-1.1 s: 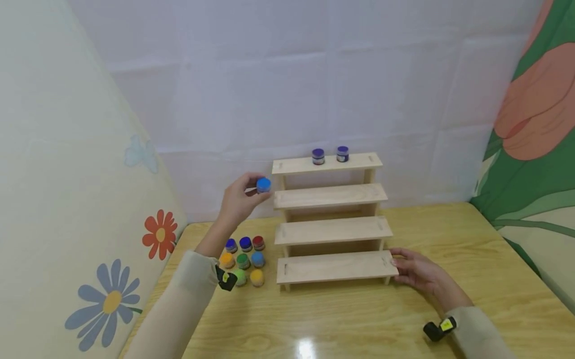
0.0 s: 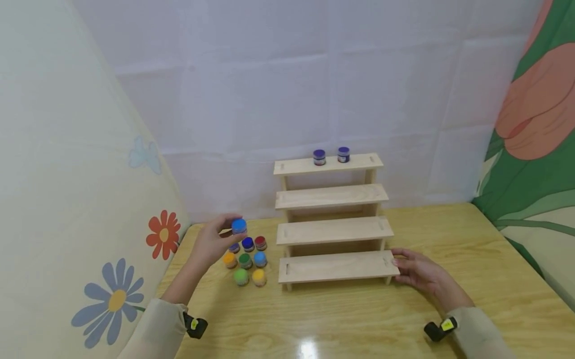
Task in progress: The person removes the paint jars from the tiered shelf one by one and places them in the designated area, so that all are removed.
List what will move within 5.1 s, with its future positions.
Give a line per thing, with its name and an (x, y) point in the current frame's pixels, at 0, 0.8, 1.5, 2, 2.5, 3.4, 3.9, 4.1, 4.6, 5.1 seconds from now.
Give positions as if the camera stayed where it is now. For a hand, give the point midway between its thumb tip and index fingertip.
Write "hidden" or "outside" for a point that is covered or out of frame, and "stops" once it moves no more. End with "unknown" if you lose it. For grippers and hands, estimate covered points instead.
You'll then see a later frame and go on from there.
blue lid paint jar: (239, 227) (226, 250) (225, 265) (225, 271) (225, 275) (224, 277) (224, 277) (224, 277) hidden hidden
left hand: (227, 224) (214, 245) (213, 260) (213, 267) (212, 272) (210, 254) (230, 220) (239, 208) (264, 182) (288, 163)

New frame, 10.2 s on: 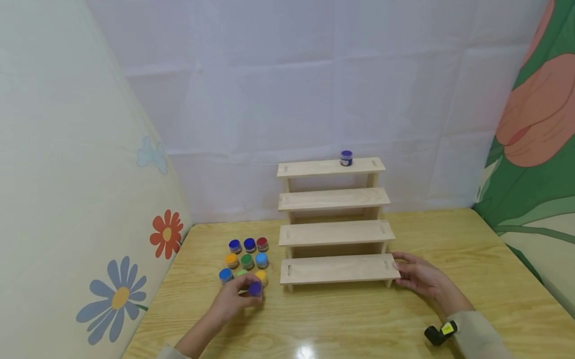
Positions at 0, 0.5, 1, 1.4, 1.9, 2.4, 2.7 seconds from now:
left hand: (244, 289) (244, 295) (243, 284) (253, 250) (274, 221) (292, 196) (298, 183)

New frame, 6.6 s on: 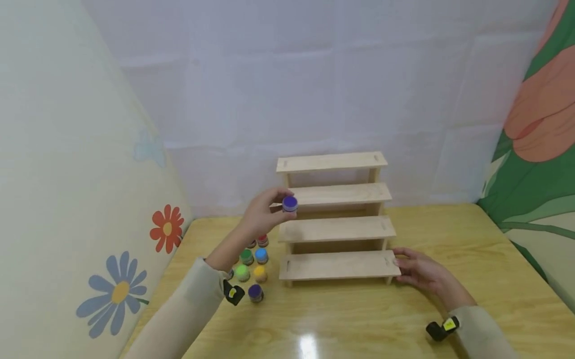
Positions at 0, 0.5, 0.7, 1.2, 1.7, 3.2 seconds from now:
purple lid paint jar: hidden (267, 217) (258, 224) (241, 241) (236, 262) (236, 291)

